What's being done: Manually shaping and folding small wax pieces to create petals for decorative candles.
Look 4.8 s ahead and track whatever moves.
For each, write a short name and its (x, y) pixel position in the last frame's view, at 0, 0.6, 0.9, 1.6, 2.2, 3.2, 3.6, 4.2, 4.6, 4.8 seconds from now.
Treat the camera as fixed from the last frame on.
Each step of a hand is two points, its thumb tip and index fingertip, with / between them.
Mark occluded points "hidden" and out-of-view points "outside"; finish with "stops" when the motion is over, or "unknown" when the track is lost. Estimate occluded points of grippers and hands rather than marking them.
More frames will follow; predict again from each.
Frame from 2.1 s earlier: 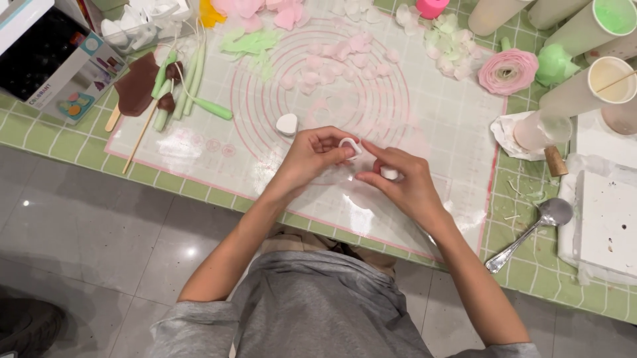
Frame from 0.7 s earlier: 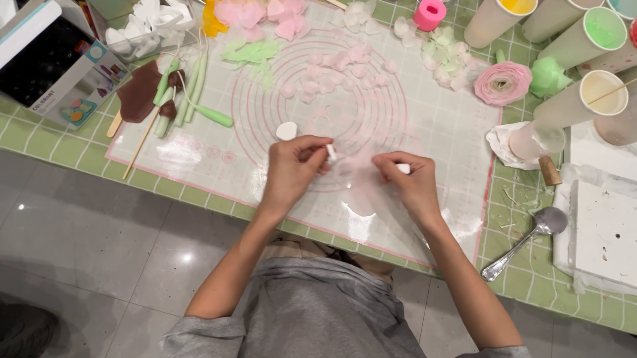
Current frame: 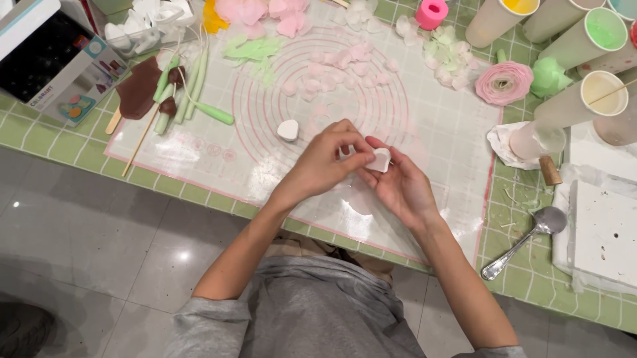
white petal mold top half: (288, 129) (288, 129) (288, 129) (358, 148) (380, 156) (381, 160) (380, 161) (369, 169) stops
white petal mold bottom half: (378, 159) (375, 161) (371, 163) (371, 155) (379, 162) (380, 165) (378, 165) (369, 175) stops
left hand: (369, 155)/(367, 156) (373, 155)/(369, 150) (369, 153)/(365, 147) (356, 163)/(359, 114) (371, 172)/(391, 132) (379, 174)/(374, 157) (378, 175)/(370, 160) (369, 165)/(360, 166) (373, 172)/(369, 161) (370, 176)/(366, 163)
right hand: (396, 146)/(367, 139) (390, 151)/(365, 143) (385, 153)/(364, 142) (389, 150)/(366, 148) (385, 158)/(374, 146) (389, 166)/(380, 147) (386, 167)/(376, 150) (377, 176)/(371, 157) (384, 169)/(376, 151) (380, 170)/(372, 156)

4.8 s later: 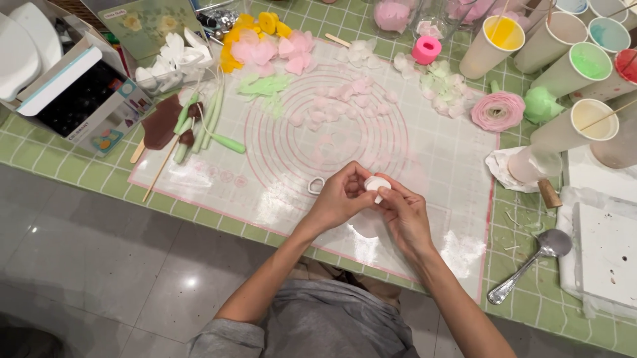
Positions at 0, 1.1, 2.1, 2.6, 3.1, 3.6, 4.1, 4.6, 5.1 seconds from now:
white petal-shaped cutter: (317, 186) (317, 186) (317, 186) (315, 179) (364, 185) (366, 181) (370, 173) (370, 167) (371, 174)
white petal mold top half: (376, 185) hidden (290, 156) stops
white petal mold bottom half: (377, 190) (380, 179) (397, 176) (443, 191) (402, 198) (396, 190) (392, 181) (391, 180) (405, 185)
thin pale pink wax petal: hidden (379, 178) (339, 94) hidden hidden hidden hidden hidden hidden
left hand: (374, 193)/(370, 181) (335, 163)/(326, 147) (332, 95)/(332, 89) (316, 193)/(320, 174) (359, 194)/(378, 160) (357, 190)/(367, 174) (352, 183)/(355, 182) (352, 182)/(358, 181) (358, 185)/(361, 171)
right hand: (383, 188)/(375, 174) (395, 176)/(374, 171) (413, 169)/(393, 160) (455, 172)/(444, 183) (378, 196)/(376, 176) (373, 194)/(371, 176) (371, 189)/(370, 178) (369, 188)/(369, 181) (378, 193)/(382, 174)

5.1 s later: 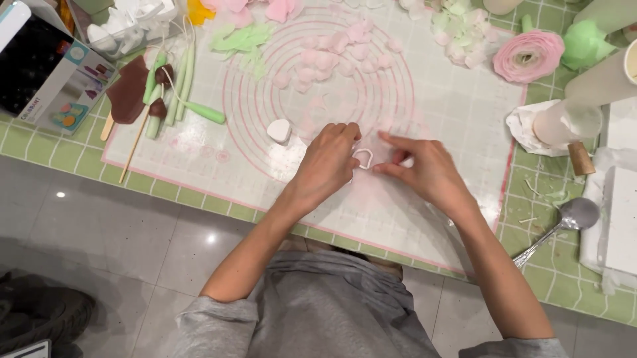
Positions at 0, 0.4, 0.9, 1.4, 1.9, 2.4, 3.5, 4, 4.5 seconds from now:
white petal-shaped cutter: (362, 158) (364, 161) (364, 164) (365, 166) (371, 159) (370, 167) (349, 188) (338, 166) (314, 167)
white petal mold bottom half: (407, 161) (405, 178) (401, 178) (401, 179) (408, 186) (403, 185) (395, 182) (396, 178) (398, 174)
thin pale pink wax petal: hidden hidden hidden hidden (371, 160) (370, 168) (350, 188) (357, 163) (361, 156)
left hand: (353, 163)/(356, 147) (357, 170)/(355, 165) (358, 170)/(362, 158) (353, 175)/(371, 161) (370, 159)/(375, 145) (369, 169)/(374, 159) (348, 186)/(353, 181) (334, 165)/(333, 161) (344, 156)/(341, 152)
right hand: (376, 172)/(381, 148) (374, 189)/(379, 155) (372, 189)/(378, 157) (371, 190)/(375, 159) (375, 177)/(379, 149) (370, 184)/(371, 164) (366, 187)/(362, 183) (370, 166)/(361, 173) (371, 160)/(364, 164)

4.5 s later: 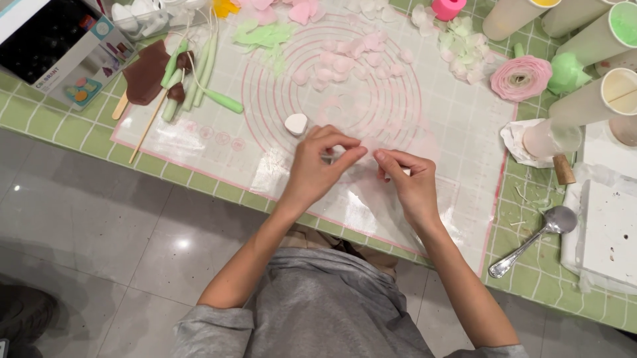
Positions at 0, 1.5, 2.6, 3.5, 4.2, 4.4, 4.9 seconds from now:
white petal mold top half: (296, 123) (296, 123) (398, 154) (395, 163) (383, 166) (379, 167) (391, 164)
white petal mold bottom half: (405, 171) (383, 159) (396, 160) (394, 170) (382, 172) (379, 173) (390, 170)
thin pale pink wax petal: (370, 152) (383, 158) hidden hidden hidden hidden hidden
left hand: (358, 149)/(355, 145) (381, 148)/(375, 143) (390, 170)/(404, 134) (388, 176)/(381, 165) (384, 170)/(375, 164) (384, 169)/(369, 168) (388, 175)/(382, 164)
right hand: (381, 156)/(373, 160) (395, 156)/(378, 143) (415, 154)/(394, 142) (393, 174)/(393, 153) (388, 177)/(386, 155) (386, 179)/(384, 156) (399, 174)/(391, 154)

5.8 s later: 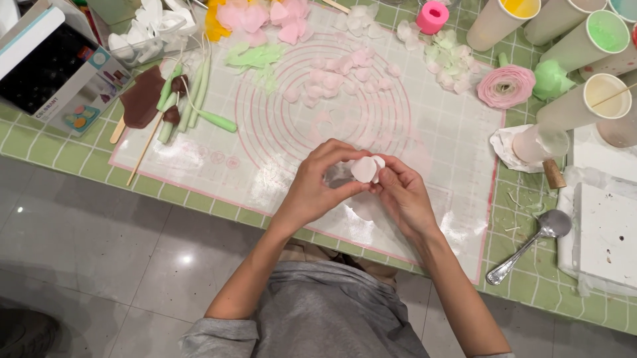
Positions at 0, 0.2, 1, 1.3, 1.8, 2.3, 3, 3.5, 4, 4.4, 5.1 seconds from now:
white petal-shaped cutter: (311, 176) (311, 176) (311, 176) (311, 176) (311, 176) (315, 172) (385, 161) (383, 160) (388, 160) (393, 147) (393, 150)
white petal mold top half: (363, 169) (321, 144) (290, 138) stops
white petal mold bottom half: (376, 166) (377, 163) (385, 164) (406, 156) (459, 168) (463, 180) (422, 176) (408, 171) (407, 169) stops
thin pale pink wax petal: hidden (374, 163) (381, 166) (318, 83) (312, 81) stops
left hand: (365, 187)/(364, 156) (333, 164)/(323, 141) (374, 165)/(372, 158) (313, 86)/(305, 85) (290, 120)/(287, 109) (313, 186)/(312, 164) (357, 164)/(390, 162) (367, 168)/(373, 155) (368, 165)/(372, 159) (370, 160)/(370, 155) (374, 159)/(372, 154)
right hand: (383, 170)/(371, 157) (388, 167)/(375, 144) (395, 165)/(385, 154) (418, 159)/(409, 139) (479, 158)/(463, 154) (477, 162)/(463, 160) (398, 177)/(399, 162) (380, 176)/(385, 153) (383, 171)/(387, 157) (383, 172)/(383, 162) (381, 170)/(385, 161)

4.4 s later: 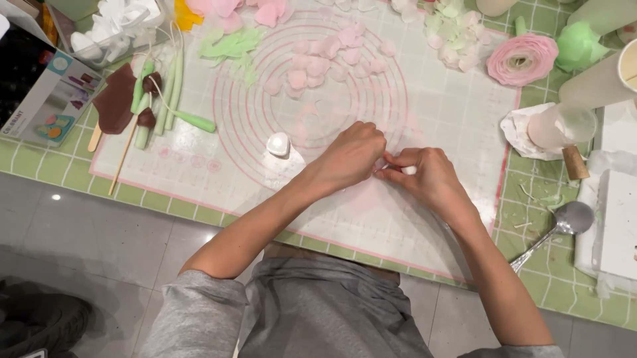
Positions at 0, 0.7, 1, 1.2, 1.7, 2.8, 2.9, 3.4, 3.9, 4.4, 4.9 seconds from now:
white petal-shaped cutter: (381, 164) (383, 162) (382, 159) (379, 157) hidden (381, 156) (379, 144) (391, 155) (388, 159) (381, 162) (289, 173)
white petal mold bottom half: (409, 170) (409, 168) (413, 166) (417, 166) (426, 170) (423, 176) (422, 177) (435, 174) (434, 181) (429, 171) (415, 159)
thin pale pink wax petal: hidden hidden hidden hidden hidden hidden (379, 144) (391, 154) (389, 158) (386, 160) (379, 142)
left hand: (369, 161)/(369, 156) (373, 159)/(371, 155) (369, 158)/(372, 149) (376, 157)/(379, 135) (381, 163)/(378, 159) (378, 166)/(382, 157) (385, 158)/(385, 149) (394, 154)/(407, 147) (394, 156)/(406, 156) (385, 153)/(380, 149) (290, 166)/(292, 155)
right hand: (382, 176)/(382, 164) (380, 174)/(385, 163) (387, 171)/(393, 153) (390, 168)/(386, 146) (395, 178)/(403, 144) (389, 188)/(399, 152) (389, 189)/(398, 152) (403, 162)/(411, 134) (400, 166)/(401, 151) (399, 162)/(395, 155) (390, 147)/(381, 150)

